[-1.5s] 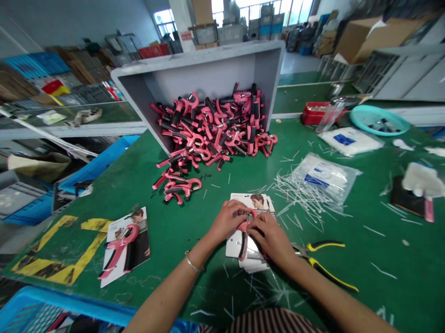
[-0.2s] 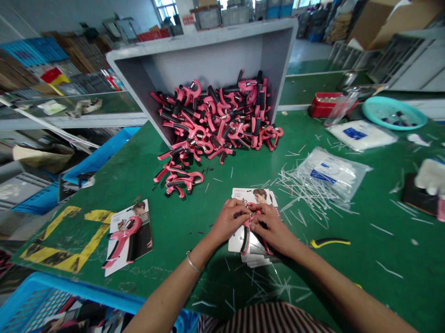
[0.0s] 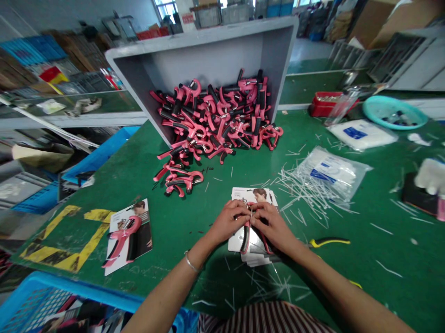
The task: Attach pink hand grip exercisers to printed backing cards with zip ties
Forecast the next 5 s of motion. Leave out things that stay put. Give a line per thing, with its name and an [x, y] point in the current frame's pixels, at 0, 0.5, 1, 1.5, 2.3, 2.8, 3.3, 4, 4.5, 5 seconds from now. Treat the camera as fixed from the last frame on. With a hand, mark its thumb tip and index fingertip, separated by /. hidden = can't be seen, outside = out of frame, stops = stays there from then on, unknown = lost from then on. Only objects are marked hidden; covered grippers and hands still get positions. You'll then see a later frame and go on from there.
pink hand grip exerciser: [250, 226] [247, 221] [245, 222] [246, 223] [252, 222] [252, 222] [252, 220] [243, 222] [255, 229] [256, 236]
yellow and black cutting pliers: [316, 247] [316, 247] [316, 247] [316, 247] [316, 247] [316, 247] [316, 247] [316, 251] [289, 263] [284, 261]
left hand: [250, 216]/[253, 218] [256, 240]/[259, 243] [236, 242]/[235, 242] [236, 243]/[240, 243] [248, 242]/[249, 244] [248, 243]/[247, 246] [251, 249]/[248, 235] [232, 229]/[238, 231] [247, 241]/[241, 220] [248, 252]/[244, 228]
right hand: [251, 220]/[252, 225] [252, 216]/[252, 217] [247, 251]/[246, 247] [246, 244]/[245, 248] [253, 240]/[256, 244] [251, 243]/[253, 245] [253, 240]/[254, 242] [324, 264]/[315, 240] [298, 279]/[272, 266] [292, 274]/[270, 269]

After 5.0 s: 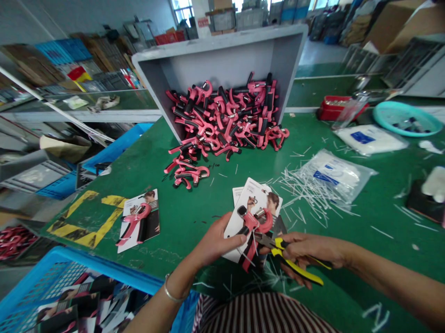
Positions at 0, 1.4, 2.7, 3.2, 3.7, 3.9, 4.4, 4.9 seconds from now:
pink hand grip exerciser: [254, 225] [243, 206] [235, 192] [175, 203] [124, 213] stops
printed backing card: [252, 226] [239, 206] [238, 194] [177, 206] [129, 215] stops
yellow and black cutting pliers: [279, 248] [271, 234] [242, 235] [288, 250] [302, 240] stops
printed backing card: [280, 228] [280, 228] [280, 228] [280, 228] [280, 228] [280, 228] [268, 216] [258, 206]
white zip tie: hidden hidden hidden hidden hidden [303, 191] [280, 206] [262, 217]
left hand: [246, 237]/[245, 218] [236, 215]/[231, 205] [229, 205]/[228, 196] unknown
right hand: [285, 258]/[266, 254] [273, 245]/[272, 255] [249, 239]/[236, 252] [281, 260]/[280, 259] [310, 197]/[309, 197] [307, 191]/[308, 194] [289, 205]/[289, 209] [265, 213]/[265, 217]

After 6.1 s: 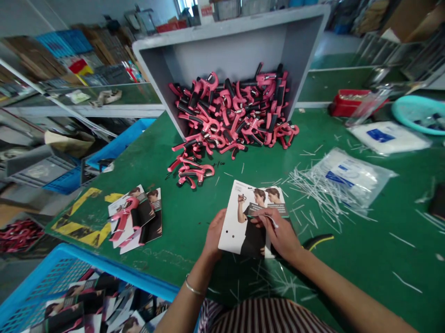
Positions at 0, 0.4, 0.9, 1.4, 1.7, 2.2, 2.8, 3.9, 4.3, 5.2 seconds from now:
printed backing card: [245, 219] [254, 227] [259, 232] [255, 233] [255, 234] [249, 228] [257, 223] [256, 235] [270, 230] [281, 238]
white zip tie: [272, 221] [269, 220] [260, 223] [256, 225] [259, 225] hidden hidden hidden hidden hidden
white zip tie: hidden hidden hidden hidden hidden hidden [308, 195] [286, 217] [276, 226] [285, 218]
left hand: [232, 215]/[235, 209] [246, 228]/[249, 226] [246, 251]/[263, 243] [252, 237]/[254, 234] [245, 241]/[254, 239] [236, 228]/[239, 221] [252, 230]/[249, 221] [248, 196]/[245, 210] [235, 202]/[243, 204] [237, 235]/[247, 232]
right hand: [262, 217]/[256, 215] [258, 219]/[254, 220] [264, 217]/[260, 219] [261, 223]/[258, 223] [264, 224]/[259, 225] [258, 227]/[256, 231] [308, 201]/[305, 200] [261, 210]/[262, 213] [254, 205]/[253, 207] [260, 208]/[261, 206]

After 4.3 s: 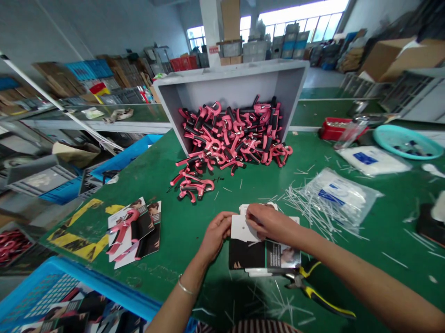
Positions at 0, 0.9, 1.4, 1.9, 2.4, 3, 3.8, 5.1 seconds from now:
printed backing card: [264, 243] [274, 252] [271, 253] [272, 265] [273, 268] [274, 273] [267, 278] [268, 280]
white zip tie: [270, 240] [278, 232] [275, 235] [258, 225] hidden hidden hidden hidden
left hand: [233, 216]/[239, 218] [234, 248]/[243, 245] [237, 273]/[256, 251] [244, 254]/[253, 249] [248, 249]/[256, 254] [247, 257]/[257, 262] [245, 254]/[251, 259] [239, 260]/[246, 262]
right hand: [250, 220]/[249, 221] [256, 221]/[256, 221] [253, 223]/[255, 222] [251, 233]/[253, 232] [256, 235]/[252, 238] [255, 240]/[251, 241] [251, 244]/[245, 245] [251, 249]/[247, 249]

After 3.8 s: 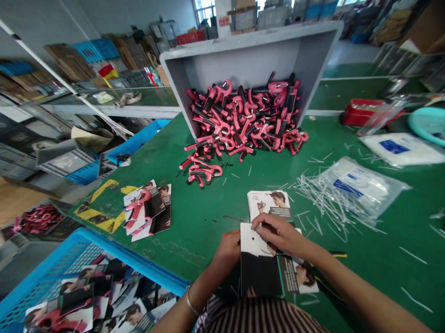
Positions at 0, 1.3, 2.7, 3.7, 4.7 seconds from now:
printed backing card: [275, 262] [276, 263] [276, 229] [279, 244] [277, 232]
pink hand grip exerciser: [209, 171] [209, 171] [211, 172] [275, 224] [274, 218]
left hand: [252, 238]/[258, 243] [247, 243]/[253, 245] [247, 248]/[243, 230] [271, 222]/[269, 214] [272, 212]/[276, 209]
right hand: [260, 228]/[254, 229] [260, 234]/[255, 234] [210, 167]/[210, 164] [290, 232]/[284, 224] [275, 214]/[274, 216]

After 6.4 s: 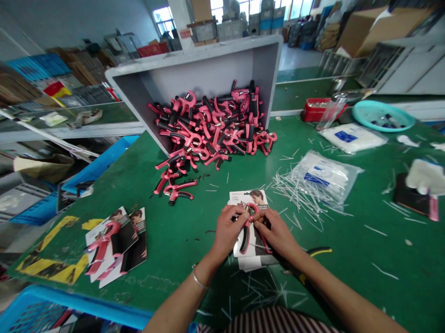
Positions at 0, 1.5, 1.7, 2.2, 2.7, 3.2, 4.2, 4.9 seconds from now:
yellow and black cutting pliers: [307, 262] [307, 262] [307, 262] [307, 262] [307, 262] [307, 262] [315, 274] [276, 263]
printed backing card: [256, 239] [249, 235] [248, 236] [248, 237] [248, 237] [247, 236] [250, 231] [249, 237]
pink hand grip exerciser: [250, 222] [243, 229] [246, 229] [246, 230] [246, 230] [246, 229] [246, 228] [250, 236]
left hand: [248, 213]/[250, 218] [241, 252]/[245, 249] [245, 252]/[247, 253] [246, 253]/[249, 254] [246, 253]/[247, 256] [249, 258]/[243, 242] [234, 231]/[235, 230] [234, 230]/[236, 226]
right hand: [257, 222]/[255, 221] [249, 247]/[249, 249] [255, 248]/[258, 251] [255, 250]/[258, 251] [250, 253]/[254, 254] [249, 249]/[251, 253] [324, 291]/[311, 271] [291, 279]/[273, 272]

